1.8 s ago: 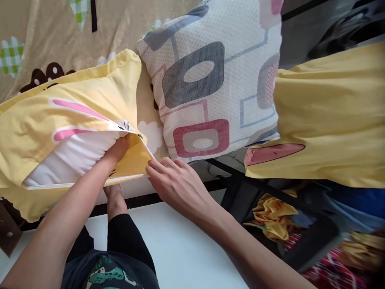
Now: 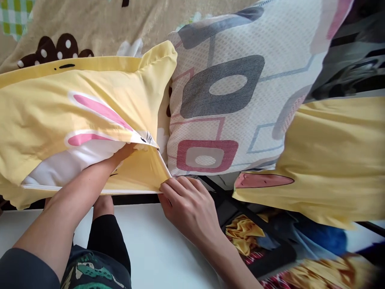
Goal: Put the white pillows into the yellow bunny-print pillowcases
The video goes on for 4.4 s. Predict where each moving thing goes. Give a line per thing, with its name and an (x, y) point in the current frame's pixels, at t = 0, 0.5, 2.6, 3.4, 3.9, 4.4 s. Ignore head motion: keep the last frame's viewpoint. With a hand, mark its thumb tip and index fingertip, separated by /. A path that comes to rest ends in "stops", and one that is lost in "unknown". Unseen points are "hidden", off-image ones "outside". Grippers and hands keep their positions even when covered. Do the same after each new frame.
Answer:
yellow bunny-print pillowcase: (81, 120) (71, 111) (90, 123) (91, 126) (88, 120) (80, 123)
white pillow: (75, 161) (64, 149) (93, 138) (95, 141) (93, 137) (88, 136)
left hand: (136, 146)/(145, 141) (131, 147)/(132, 153) (69, 136)/(78, 127) (74, 136)/(80, 129) (74, 129)/(78, 127) (78, 126)/(77, 124)
right hand: (165, 184)/(165, 199) (156, 168)/(158, 153) (159, 143)/(158, 147) (150, 146)/(151, 153) (148, 139)/(147, 142) (153, 149)/(149, 152)

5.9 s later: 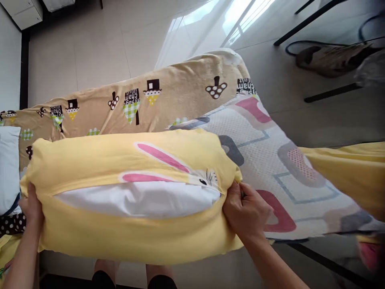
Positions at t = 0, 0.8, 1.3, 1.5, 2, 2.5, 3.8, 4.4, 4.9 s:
yellow bunny-print pillowcase: (132, 195) (119, 165) (122, 160) (123, 159) (122, 156) (121, 158) (123, 159) (123, 163) (122, 156)
white pillow: (135, 199) (120, 164) (122, 163) (122, 163) (122, 163) (122, 162) (123, 160) (122, 164) (120, 154)
right hand: (232, 183)/(232, 195) (141, 152)/(146, 137) (143, 152)/(147, 138) (143, 151)/(147, 138) (144, 151)/(147, 138) (145, 153)/(147, 141) (143, 150)/(147, 137) (168, 137)/(165, 144) (133, 128)/(130, 124)

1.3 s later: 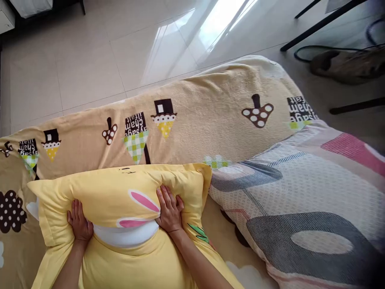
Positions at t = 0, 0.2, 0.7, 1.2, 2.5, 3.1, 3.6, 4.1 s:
yellow bunny-print pillowcase: (123, 229) (124, 225) (122, 219) (122, 227) (126, 234) (127, 254) (126, 250) (122, 228)
white pillow: (125, 236) (124, 236) (123, 237) (124, 239) (125, 237) (126, 256) (121, 245) (122, 230)
left hand: (88, 217)/(78, 201) (88, 217)/(78, 202) (88, 218)/(80, 204) (87, 219)/(80, 204) (82, 220)/(76, 206) (33, 208)/(37, 214) (103, 189)/(104, 173) (73, 191)/(70, 177)
right hand: (153, 208)/(158, 190) (153, 207)/(157, 190) (153, 207)/(158, 190) (156, 210)/(157, 192) (153, 211)/(159, 191) (200, 207)/(191, 209) (139, 192)/(132, 179) (152, 190)/(155, 174)

